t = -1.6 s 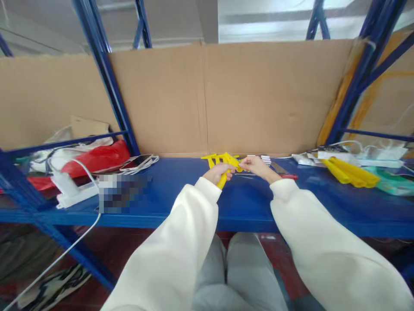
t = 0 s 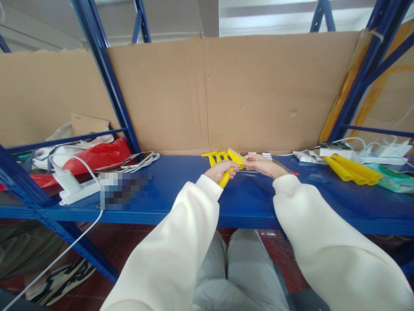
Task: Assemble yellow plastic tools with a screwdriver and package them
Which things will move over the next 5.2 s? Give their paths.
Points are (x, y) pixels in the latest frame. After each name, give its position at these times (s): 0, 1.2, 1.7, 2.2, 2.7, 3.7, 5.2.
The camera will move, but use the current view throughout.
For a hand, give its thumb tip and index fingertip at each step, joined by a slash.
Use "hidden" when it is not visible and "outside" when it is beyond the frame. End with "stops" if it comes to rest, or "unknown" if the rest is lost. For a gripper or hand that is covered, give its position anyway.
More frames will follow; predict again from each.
yellow plastic tool: (230, 168) (225, 172) (225, 172) (225, 172) (225, 172) (214, 168) (215, 170)
red-handled screwdriver: (270, 174) (270, 174) (267, 172) (269, 172) (265, 172) (258, 163) (257, 165)
left hand: (239, 167)/(239, 164) (232, 162)/(231, 159) (232, 161)/(230, 158) (232, 161)/(230, 158) (231, 161)/(229, 158) (220, 168)/(221, 163) (223, 169)/(223, 166)

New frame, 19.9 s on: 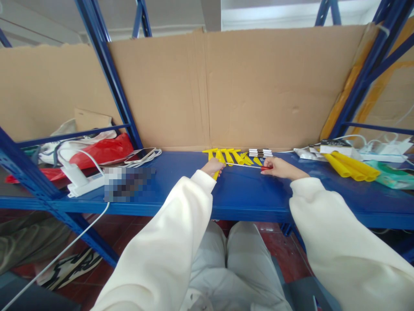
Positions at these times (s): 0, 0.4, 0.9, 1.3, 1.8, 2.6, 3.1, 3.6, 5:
yellow plastic tool: (218, 169) (218, 170) (218, 170) (218, 170) (218, 170) (217, 164) (227, 164) (228, 164) (230, 166)
left hand: (225, 166)/(224, 164) (226, 166)/(226, 165) (225, 166)/(226, 165) (226, 166)/(225, 165) (225, 166)/(225, 164) (221, 158)/(220, 148) (225, 168)/(233, 162) (227, 168)/(233, 161) (229, 169)/(237, 163)
right hand: (258, 172)/(265, 169) (258, 170)/(264, 172) (258, 170)/(265, 172) (258, 172)/(264, 170) (258, 171)/(264, 171) (259, 172)/(265, 171) (260, 173)/(265, 174) (262, 168)/(263, 171) (260, 161)/(260, 162)

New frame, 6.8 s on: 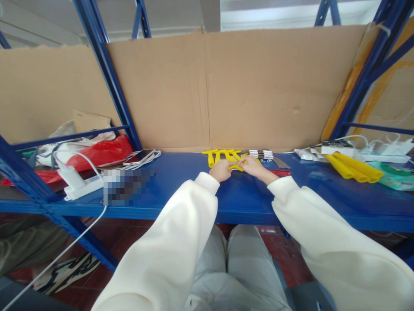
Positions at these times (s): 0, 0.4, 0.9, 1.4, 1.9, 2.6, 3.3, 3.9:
right hand: (238, 163)/(237, 167) (237, 162)/(236, 164) (237, 162)/(237, 164) (237, 162)/(238, 161) (238, 166)/(241, 164) (239, 162)/(242, 159) (239, 162)/(241, 157) (249, 154)/(247, 153)

